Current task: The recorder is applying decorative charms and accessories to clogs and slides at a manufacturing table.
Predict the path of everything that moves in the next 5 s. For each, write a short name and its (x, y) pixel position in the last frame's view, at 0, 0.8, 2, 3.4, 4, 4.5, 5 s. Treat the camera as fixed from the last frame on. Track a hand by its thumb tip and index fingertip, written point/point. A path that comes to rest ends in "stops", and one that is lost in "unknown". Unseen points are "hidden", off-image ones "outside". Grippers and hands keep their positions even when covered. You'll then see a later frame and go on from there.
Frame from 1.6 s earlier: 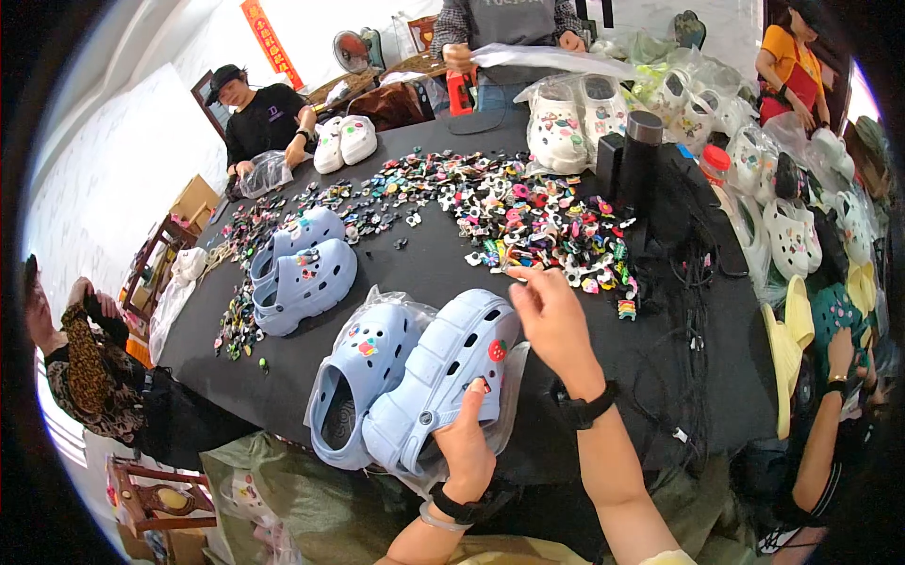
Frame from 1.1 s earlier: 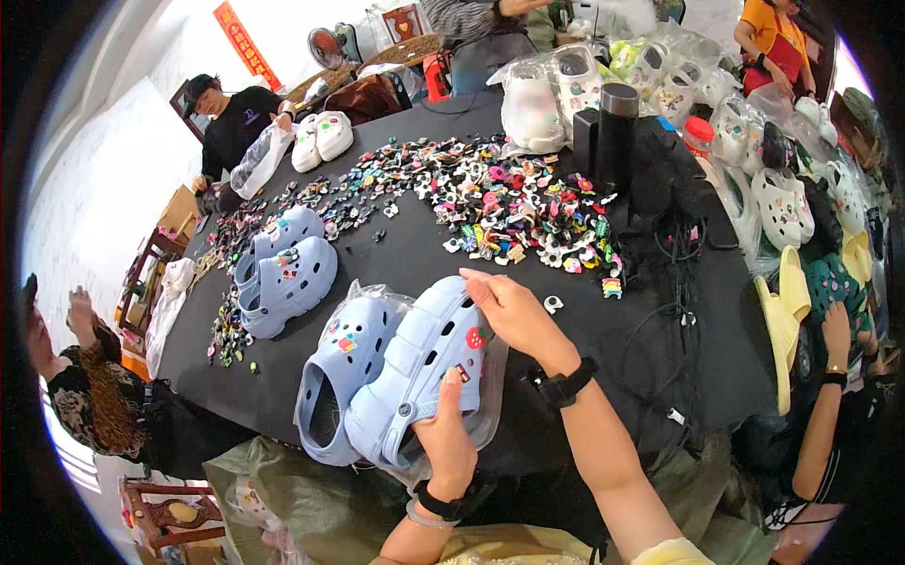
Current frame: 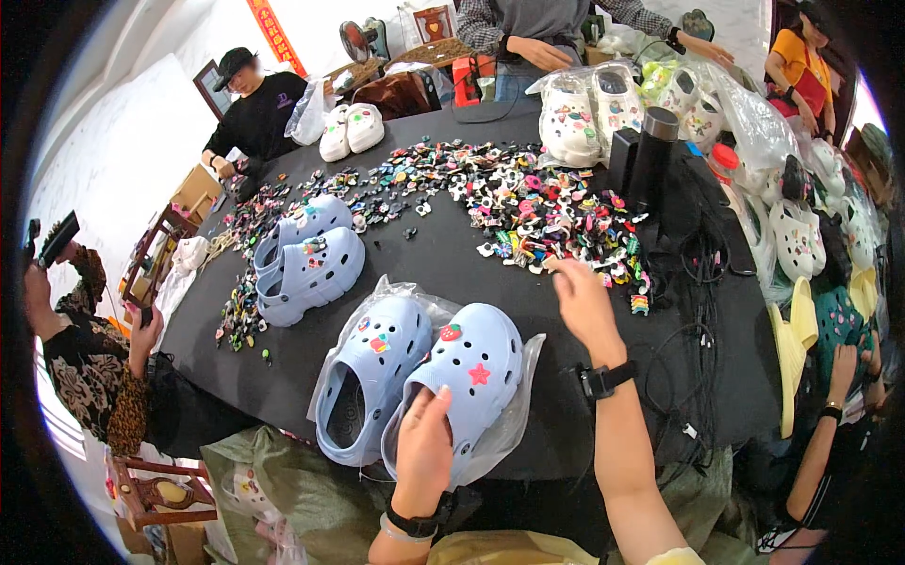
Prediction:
red and white striped charm: hidden hidden (597, 277) (458, 351) (456, 353) (450, 363) (449, 362)
left hand: (440, 390)/(449, 368) (454, 400)/(460, 375) (455, 400)/(459, 375) (461, 400)/(466, 374) (461, 399)/(468, 376) unknown
right hand: (557, 277)/(554, 263) (614, 284)/(606, 259) (600, 287)/(599, 273) (491, 354)/(492, 358) (477, 357)/(468, 343) (472, 364)/(465, 358) (468, 364)/(464, 357)

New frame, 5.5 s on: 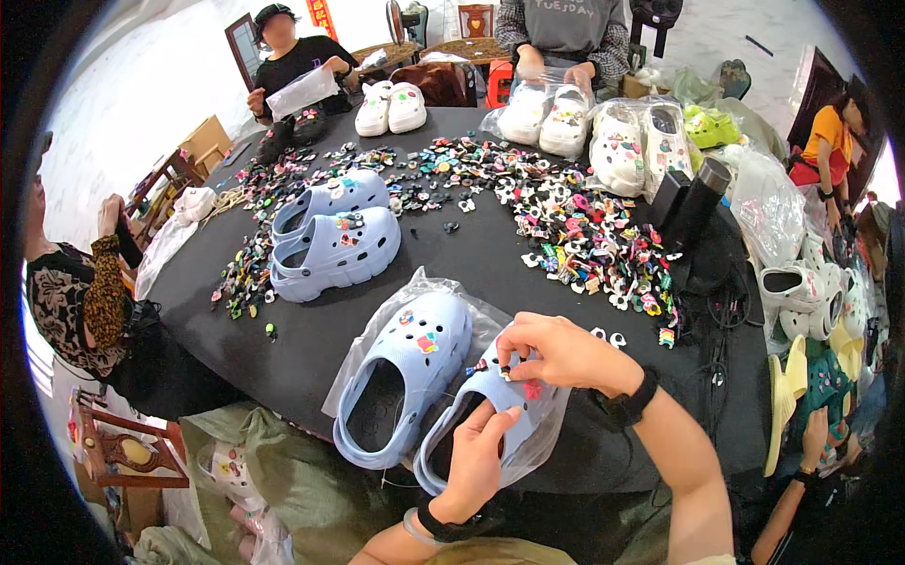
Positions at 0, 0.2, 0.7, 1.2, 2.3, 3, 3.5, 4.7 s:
light blue clog with strawberry and pink star charms: (488, 398) (496, 398) (497, 400) (503, 386) (490, 398) (492, 397) (510, 416) (517, 404)
left hand: (514, 411)/(520, 389) (517, 412)/(523, 389) (518, 413)/(523, 389) (516, 411)/(520, 383) (505, 418)/(505, 394) (508, 419)/(509, 394) (542, 468)/(539, 450) (525, 459)/(522, 417)
right hand: (516, 373)/(513, 357) (519, 377)/(513, 355) (514, 380)/(513, 352) (552, 312)/(545, 311) (535, 365)/(526, 351) (537, 359)/(526, 352) (590, 310)/(582, 302) (573, 310)/(562, 304)

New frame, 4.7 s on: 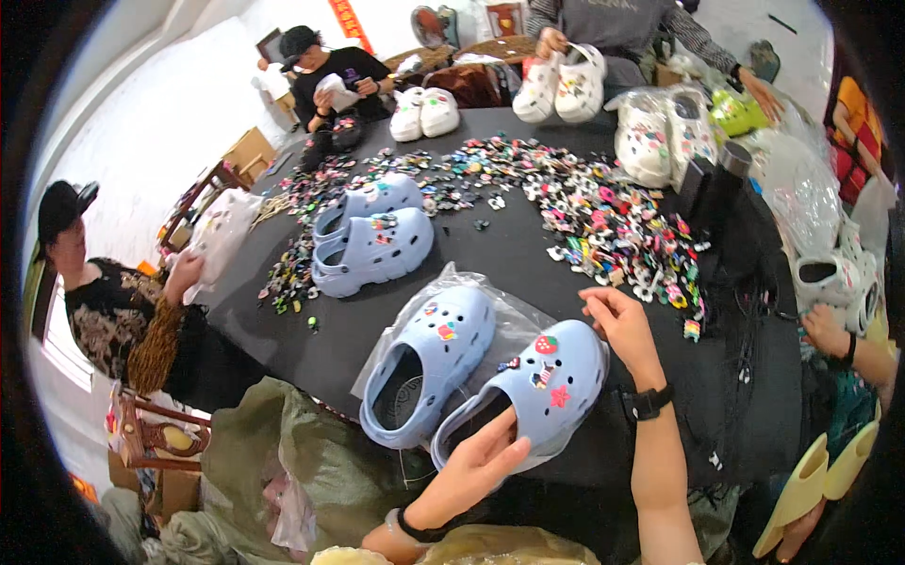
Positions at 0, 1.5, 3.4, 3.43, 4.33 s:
light blue clog with strawberry and pink star charms: (534, 393) (545, 413) stops
light blue clog with colorful charms: (428, 360) (459, 347) (447, 351) stops
white, pink and yellow cartoon charm: hidden (645, 304) (460, 363) (460, 363) (464, 355)
left hand: (527, 442)/(532, 402) (445, 375)/(461, 362) (468, 381)/(475, 363) stops
right hand: (593, 301)/(584, 296) (639, 310)/(650, 298) (460, 351)/(467, 341) (461, 351)/(468, 342) (464, 351)/(460, 346)

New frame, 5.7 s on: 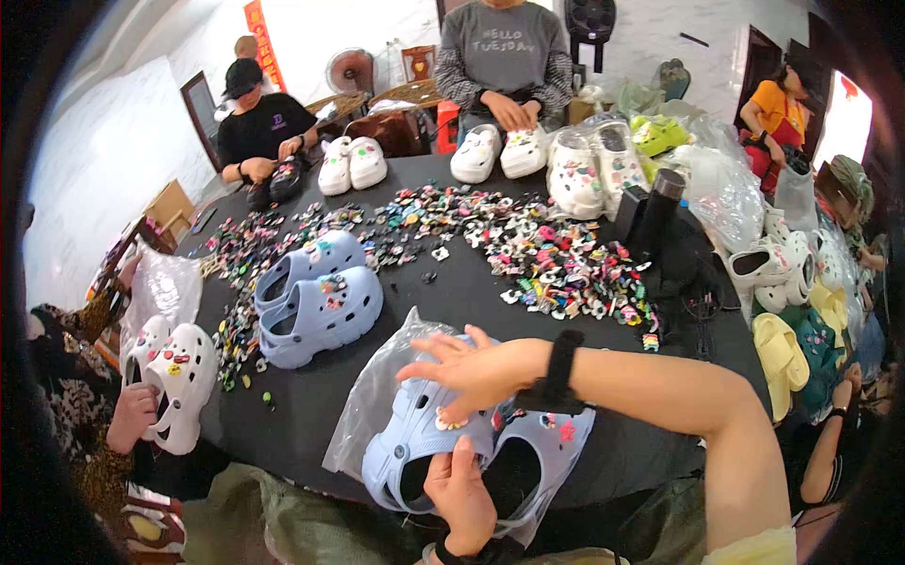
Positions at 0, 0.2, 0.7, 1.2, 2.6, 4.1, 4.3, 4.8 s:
left hand: (461, 439)/(464, 437) (460, 439)/(460, 428) (465, 439)/(468, 433) (470, 434)/(470, 419) (465, 433)/(471, 436) (467, 458)/(471, 446) (467, 446)/(463, 432) (470, 445)/(464, 432)
right hand: (455, 420)/(407, 377) (447, 425)/(441, 413) (453, 430)/(452, 420) (462, 400)/(453, 401) (450, 416)/(446, 410) (449, 433)/(412, 404) (464, 427)/(402, 386) (459, 425)/(401, 405)

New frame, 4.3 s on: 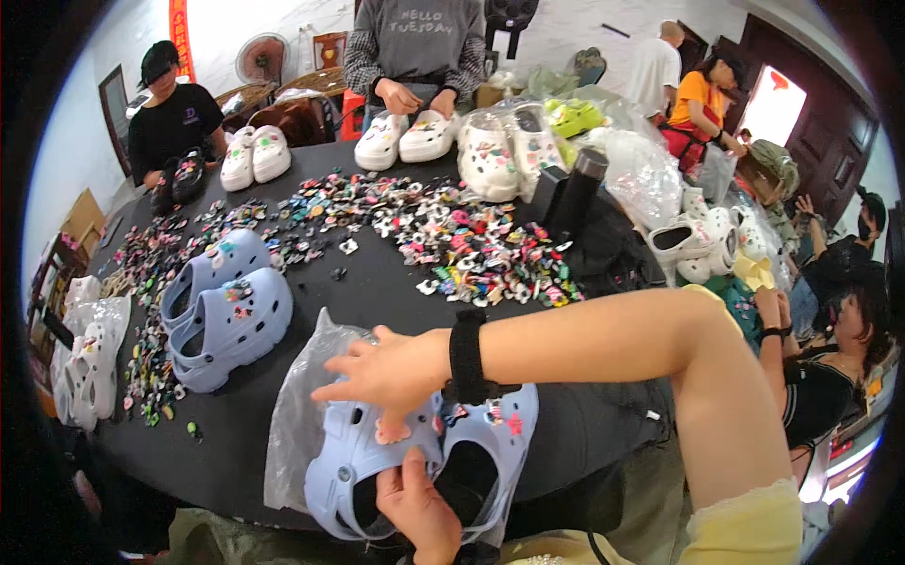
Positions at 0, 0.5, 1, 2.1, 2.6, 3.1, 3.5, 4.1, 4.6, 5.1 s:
white, pink and yellow cartoon charm: (392, 431) (392, 429) (374, 429) (366, 422) (372, 419) (378, 419) (376, 424) (352, 417) (354, 415) (376, 418)
left hand: (413, 455)/(405, 440) (416, 454)/(405, 440) (401, 442)/(393, 428) (413, 437)/(405, 420) (414, 434)/(404, 418) (414, 442)/(402, 425) (404, 446)/(397, 433) (375, 439)/(368, 427) (390, 453)/(377, 422) (387, 452)/(375, 427)
right hand: (405, 435)/(329, 399) (398, 433)/(332, 421) (389, 432)/(376, 417) (405, 425)/(379, 411) (390, 421)/(389, 406) (390, 414)/(349, 363) (387, 428)/(335, 384) (347, 421)/(344, 387) (347, 416)/(337, 385) (372, 391)/(369, 381)

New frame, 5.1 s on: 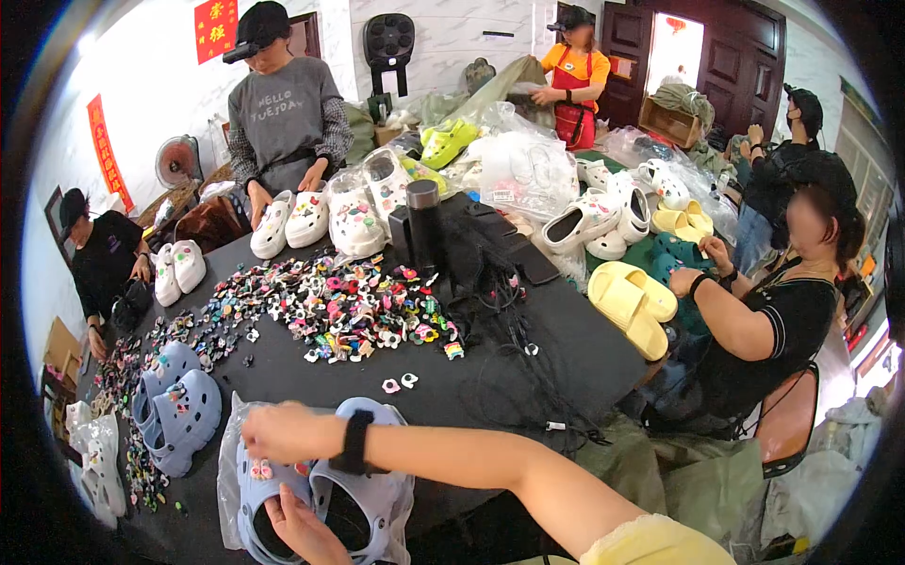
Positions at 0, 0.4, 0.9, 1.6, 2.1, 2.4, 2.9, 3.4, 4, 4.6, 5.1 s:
light blue clog with colorful charms: (274, 483) (270, 479) (275, 479) (273, 477) (273, 476) (274, 471) (271, 466) (269, 460) (272, 466) (274, 477) (273, 477)
small pink charm: hidden hidden (428, 324) (443, 318) (462, 303) stops
small white and black charm: hidden hidden hidden hidden hidden hidden hidden hidden (398, 328) (420, 303) (398, 318)
left hand: (287, 496)/(278, 478) (283, 487)/(273, 472) (282, 498)/(268, 484) (281, 498)/(267, 485) (283, 503)/(273, 489) (289, 509)/(286, 496) (284, 509)/(283, 496) (281, 513)/(276, 495) (287, 507)/(285, 497) (282, 501)/(268, 487) (283, 499)/(268, 485)
right hand: (260, 449)/(261, 442) (428, 273)/(423, 281) (426, 330)/(428, 316) (436, 333)/(441, 308) (420, 340)/(416, 327) (406, 343)/(398, 328) (409, 332)/(404, 319) (393, 353)/(380, 334) (409, 335)/(408, 332) (425, 307)/(426, 300) (408, 324)/(395, 317)

